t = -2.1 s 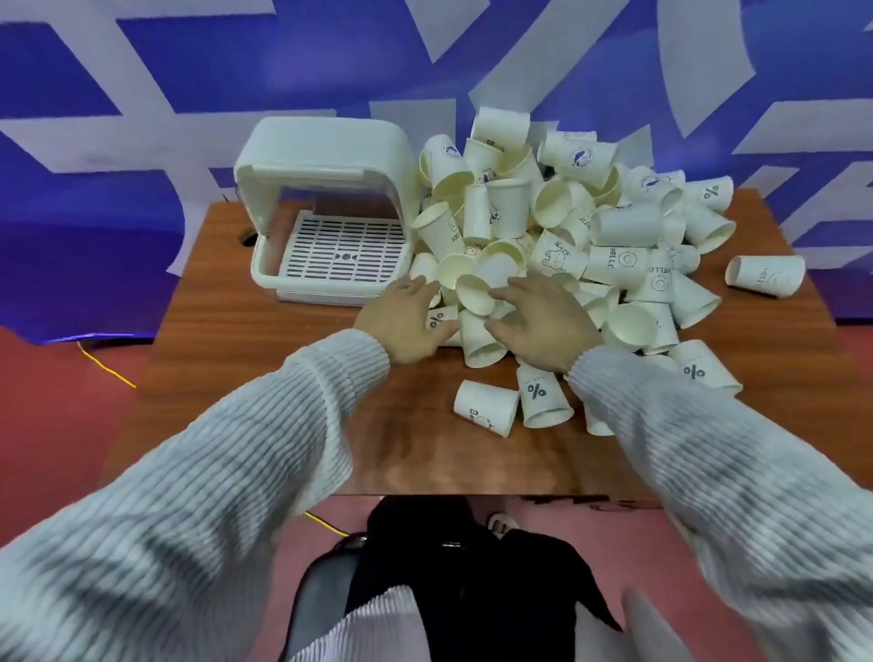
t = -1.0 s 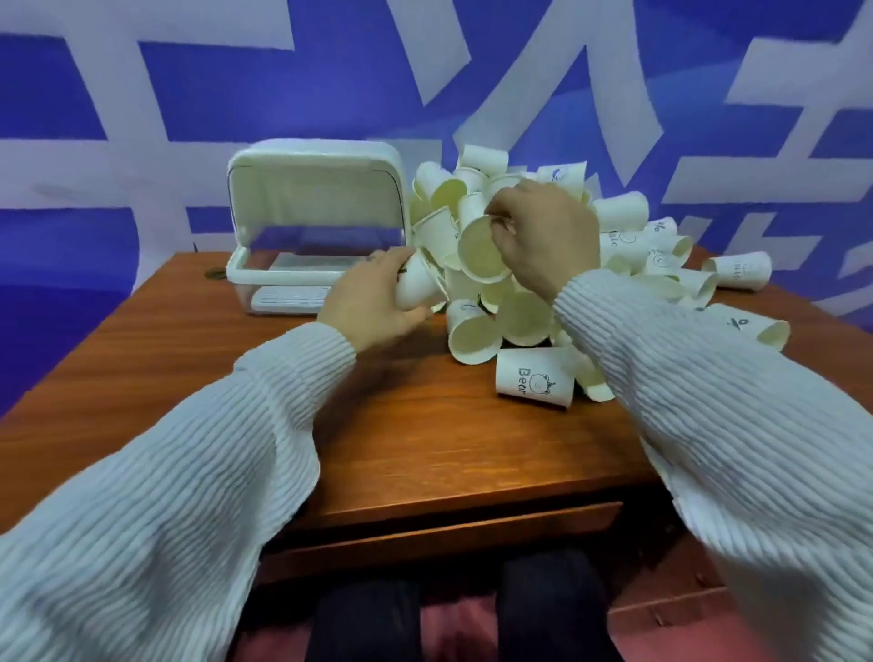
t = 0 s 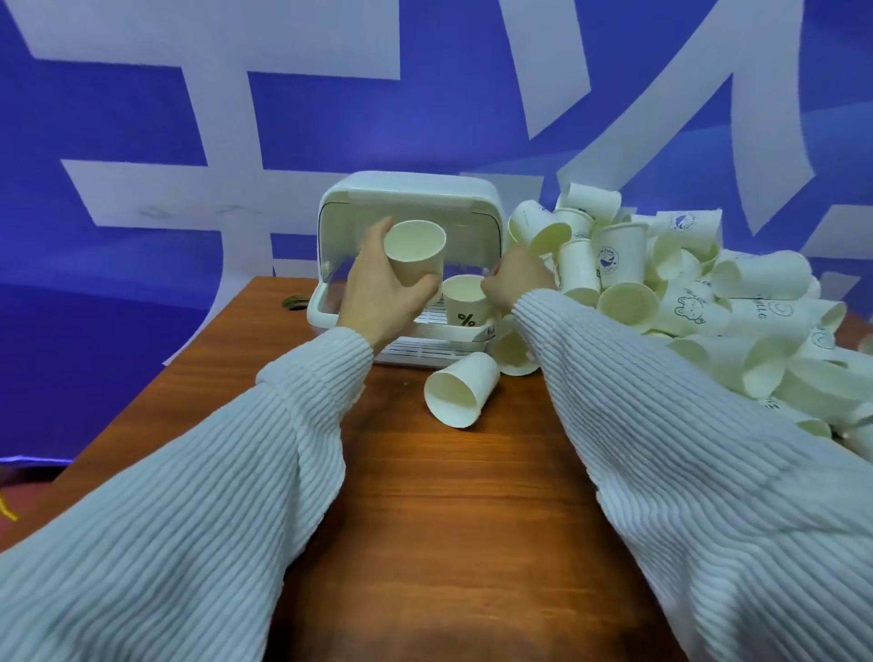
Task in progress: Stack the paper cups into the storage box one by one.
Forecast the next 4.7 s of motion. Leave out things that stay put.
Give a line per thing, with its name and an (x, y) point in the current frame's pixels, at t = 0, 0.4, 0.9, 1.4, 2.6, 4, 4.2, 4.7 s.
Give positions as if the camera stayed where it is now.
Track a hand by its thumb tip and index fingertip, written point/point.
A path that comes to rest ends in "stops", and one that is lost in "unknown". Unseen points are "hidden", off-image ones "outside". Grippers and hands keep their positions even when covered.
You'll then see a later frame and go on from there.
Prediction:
white paper cup with percent sign: (415, 252) (454, 242) (478, 303) hidden hidden hidden hidden hidden
white paper cup with percent sign: (467, 306) (456, 321) stops
white paper cup: (461, 389) (461, 389) (461, 389) (461, 389) (401, 267) (449, 285) (454, 289) hidden
white printed paper cup: (567, 348) (567, 348) (567, 348) (567, 348) (457, 261) hidden hidden hidden
white paper cup: (516, 348) (516, 348) (516, 348) (516, 348) (516, 348) (516, 348) (516, 348) (518, 330)
left hand: (434, 274)/(389, 217) (474, 264)/(435, 210) (476, 290)/(463, 301) (503, 349)/(498, 338) (416, 280)/(373, 220) (453, 296)/(460, 282) (469, 311)/(461, 284) (479, 325)/(483, 280)
right hand: (493, 280)/(495, 291) (502, 280)/(516, 299) (544, 283)/(549, 298) (571, 306)/(562, 309) (473, 262)/(477, 272) (506, 293)/(491, 281) (513, 299)/(501, 292) (545, 310)/(535, 311)

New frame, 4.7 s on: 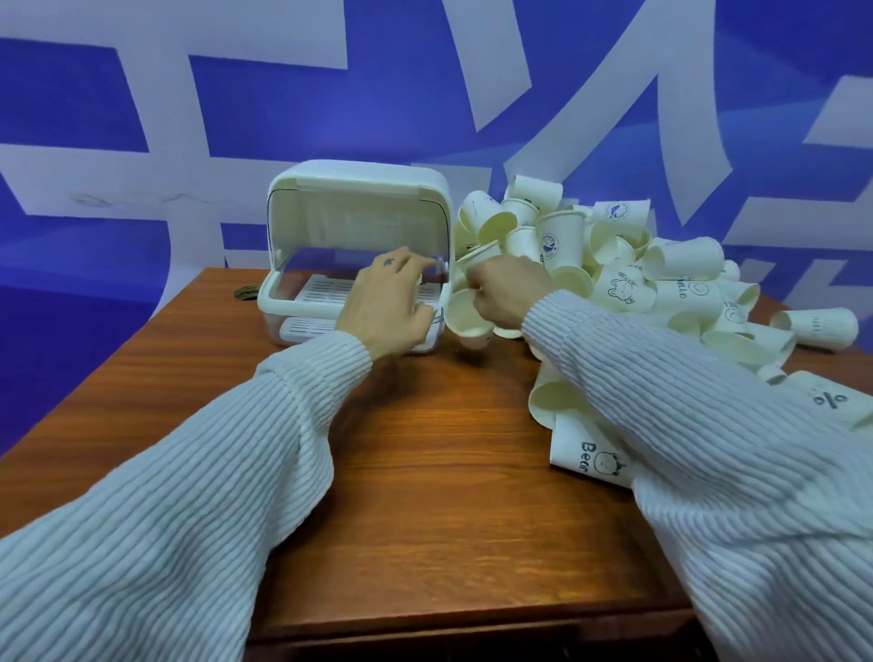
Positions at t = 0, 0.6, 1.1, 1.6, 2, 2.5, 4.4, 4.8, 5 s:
white paper cup: (468, 314) (513, 318) (460, 301) (335, 256) (329, 253) (354, 221) hidden hidden hidden
white paper cup: (554, 396) (554, 396) (520, 342) (417, 234) (394, 251) (396, 275) hidden hidden hidden
white paper cup: hidden hidden hidden (495, 381) (495, 381) (495, 381) hidden (359, 243) (335, 242)
white paper cup with bear print: (592, 450) (592, 450) (592, 450) (592, 450) hidden hidden (565, 387) (444, 239) (401, 222)
left hand: (425, 305)/(429, 264) (521, 359)/(500, 278) (473, 335)/(443, 255) (368, 283)/(300, 213) (359, 278)/(301, 220) (377, 240)/(331, 189) unknown
right hand: (489, 292)/(480, 294) (560, 332)/(559, 336) (531, 314)/(532, 315) (453, 220)/(445, 224) (423, 240)/(415, 229) (416, 262)/(410, 271) (547, 408)/(549, 343) (438, 276)/(454, 213) (425, 252)/(412, 208)

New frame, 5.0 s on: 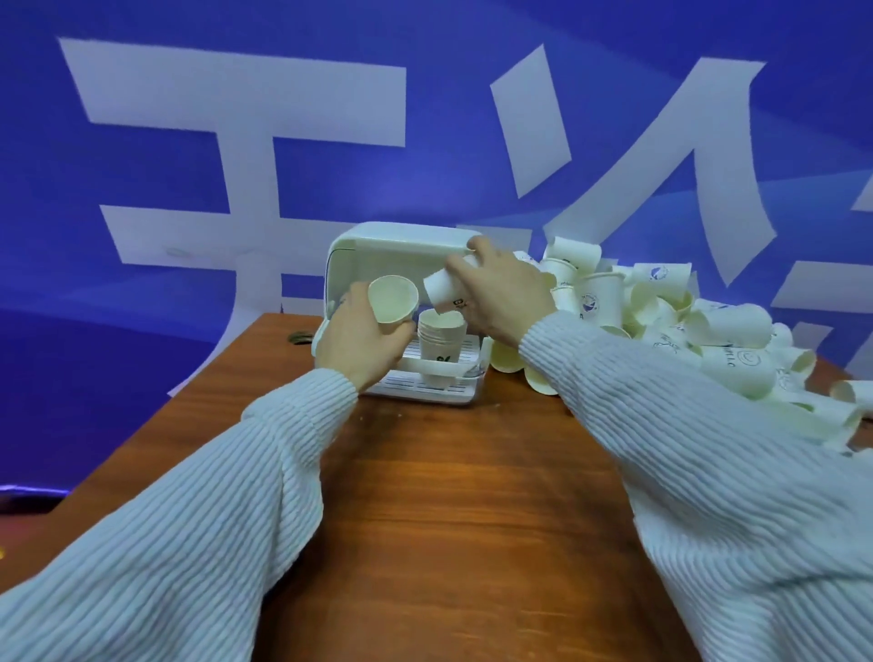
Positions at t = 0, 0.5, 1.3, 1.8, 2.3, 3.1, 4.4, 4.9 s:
white paper cup: (391, 302) (386, 309) (401, 316) (427, 271) (452, 283) (463, 323) hidden hidden
white paper cup with bear print: (452, 284) (438, 305) (438, 318) hidden hidden hidden hidden hidden
white printed paper cup: hidden hidden hidden hidden hidden hidden (528, 363) (463, 317)
white paper cup with blue logo: (600, 299) (600, 299) (600, 299) (600, 299) (600, 299) (600, 299) (606, 321) (553, 261)
left hand: (418, 317)/(379, 295) (406, 327)/(375, 305) (416, 329)/(387, 312) (440, 279)/(412, 258) (464, 288)/(436, 255) (460, 311)/(440, 315) (531, 396)/(521, 340) (494, 338)/(451, 294)
right hand: (470, 310)/(460, 269) (464, 318)/(431, 301) (446, 328)/(433, 302) (468, 341)/(452, 313) (475, 345)/(473, 289) (503, 326)/(504, 278) (614, 336)/(609, 317) (575, 273)/(574, 271)

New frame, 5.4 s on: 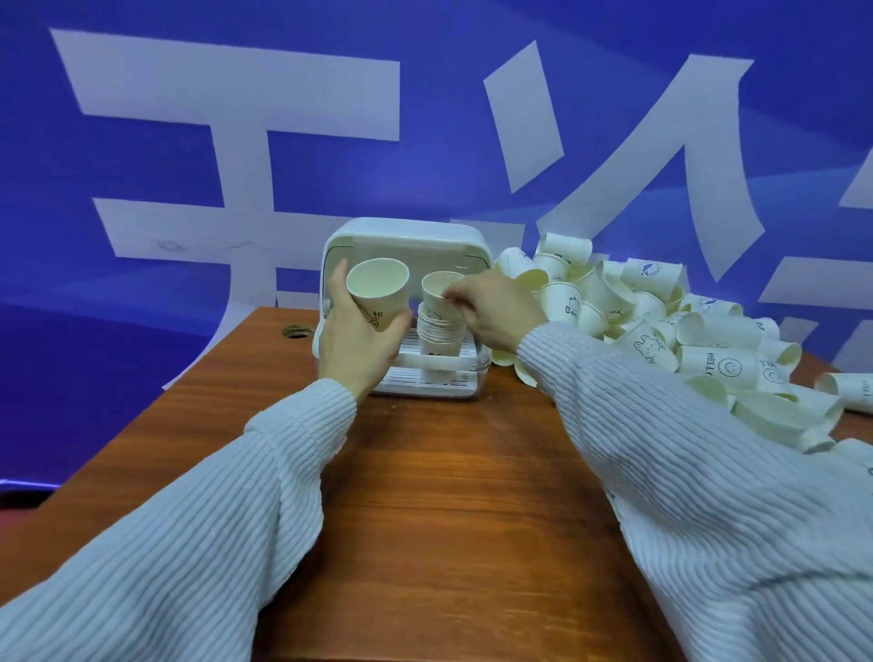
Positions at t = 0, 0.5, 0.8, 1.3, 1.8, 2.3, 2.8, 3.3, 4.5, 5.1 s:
white printed paper cup: (378, 292) (403, 269) (431, 254) (447, 308) hidden hidden hidden hidden hidden hidden
white paper cup with percent sign: (677, 499) (677, 499) (677, 499) (677, 499) (677, 499) (687, 503) (657, 489) (508, 321) (410, 256) (430, 304)
white paper cup with blue logo: hidden hidden hidden hidden hidden (685, 395) (691, 397) (583, 309) (433, 306) hidden
left hand: (410, 308)/(345, 260) (425, 285)/(379, 240) (450, 272)/(406, 227) (451, 299)/(430, 293) (561, 350)/(558, 327) (636, 507)/(704, 450) (643, 514)/(674, 452) (524, 353)/(488, 280) (425, 265)/(390, 225) (434, 293)/(416, 281)
right hand: (462, 303)/(448, 307) (469, 314)/(449, 292) (489, 308)/(471, 291) (504, 309)/(487, 290) (606, 331)/(590, 325) (722, 393)/(673, 360) (700, 362)/(686, 358) (617, 285)/(612, 287) (453, 299)/(441, 305) (462, 305)/(444, 300)

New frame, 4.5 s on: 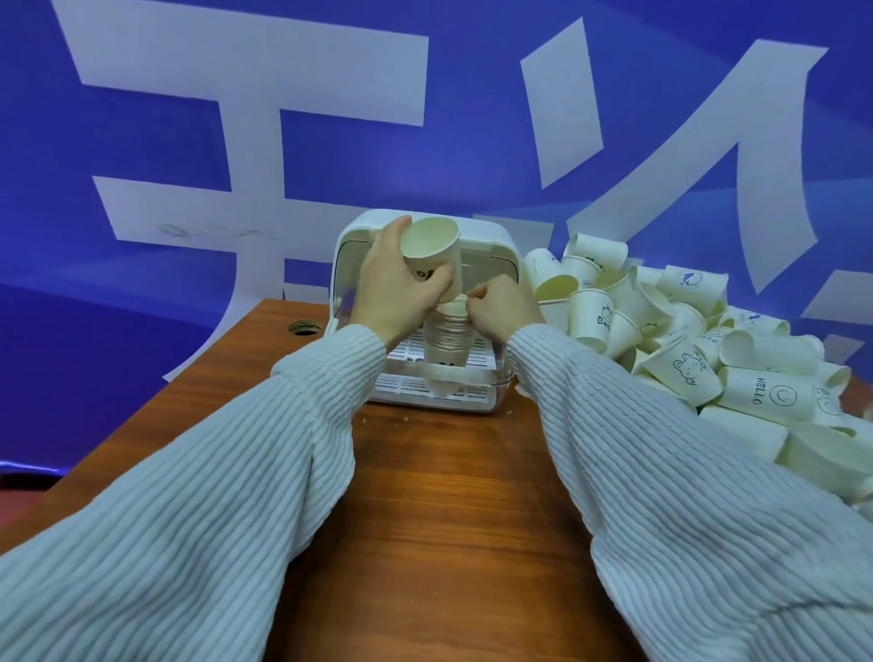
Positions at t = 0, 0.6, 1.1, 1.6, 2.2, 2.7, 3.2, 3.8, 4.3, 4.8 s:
white paper cup with percent sign: (432, 255) (451, 308) hidden hidden hidden hidden hidden hidden hidden hidden
white paper cup with smiley print: (552, 315) (552, 315) (543, 328) (557, 303) (521, 350) (508, 361) (466, 326) (377, 296) (408, 246) (457, 303)
white printed paper cup: (591, 319) (591, 319) (591, 319) (591, 319) (591, 319) (573, 335) (567, 273) (444, 298) (449, 303) hidden
left hand: (449, 267)/(411, 219) (457, 297)/(436, 282) (477, 301)/(457, 267) (519, 342)/(502, 291) (536, 382)/(499, 300) (523, 393)/(488, 313) (498, 346)/(442, 287) (410, 307)/(352, 271) (432, 256)/(374, 213) (456, 286)/(436, 283)
right hand: (475, 303)/(461, 309) (485, 311)/(465, 303) (558, 307)/(548, 291) (578, 302)/(584, 314) (575, 312)/(572, 299) (574, 328)/(571, 314) (593, 261)/(590, 267) (463, 297)/(443, 293) (483, 316)/(461, 274) (521, 320)/(514, 280)

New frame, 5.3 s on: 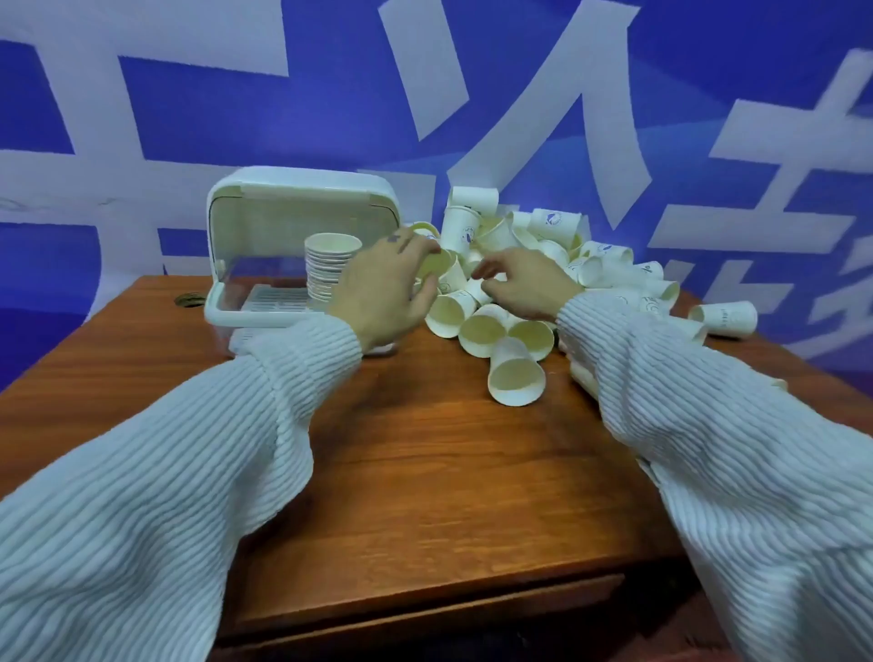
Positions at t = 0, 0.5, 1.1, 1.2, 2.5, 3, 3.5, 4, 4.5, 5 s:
white paper cup with percent sign: (514, 371) (522, 375) (506, 361) (503, 358) (242, 210) (272, 183) (342, 241) hidden hidden hidden
white paper cup with percent sign: (584, 378) (610, 384) (589, 371) (581, 364) (324, 232) (331, 241) hidden hidden hidden hidden
white paper cup: hidden hidden hidden hidden hidden hidden hidden hidden (730, 412) (715, 396)
left hand: (431, 280)/(432, 253) (484, 379)/(546, 352) (482, 381)/(519, 328) (480, 381)/(513, 326) (272, 229)/(215, 186) (293, 189)/(244, 157) (338, 225)/(326, 228) (466, 281)/(465, 257) (628, 437)/(707, 389) (631, 445)/(658, 394)
right hand: (493, 286)/(474, 281) (577, 374)/(575, 335) (594, 399)/(577, 340) (590, 388)/(573, 331) (324, 253)/(309, 208) (340, 259)/(336, 176) (382, 259)/(387, 177) (516, 281)/(499, 247) (734, 356)/(688, 333) (712, 368)/(698, 363)

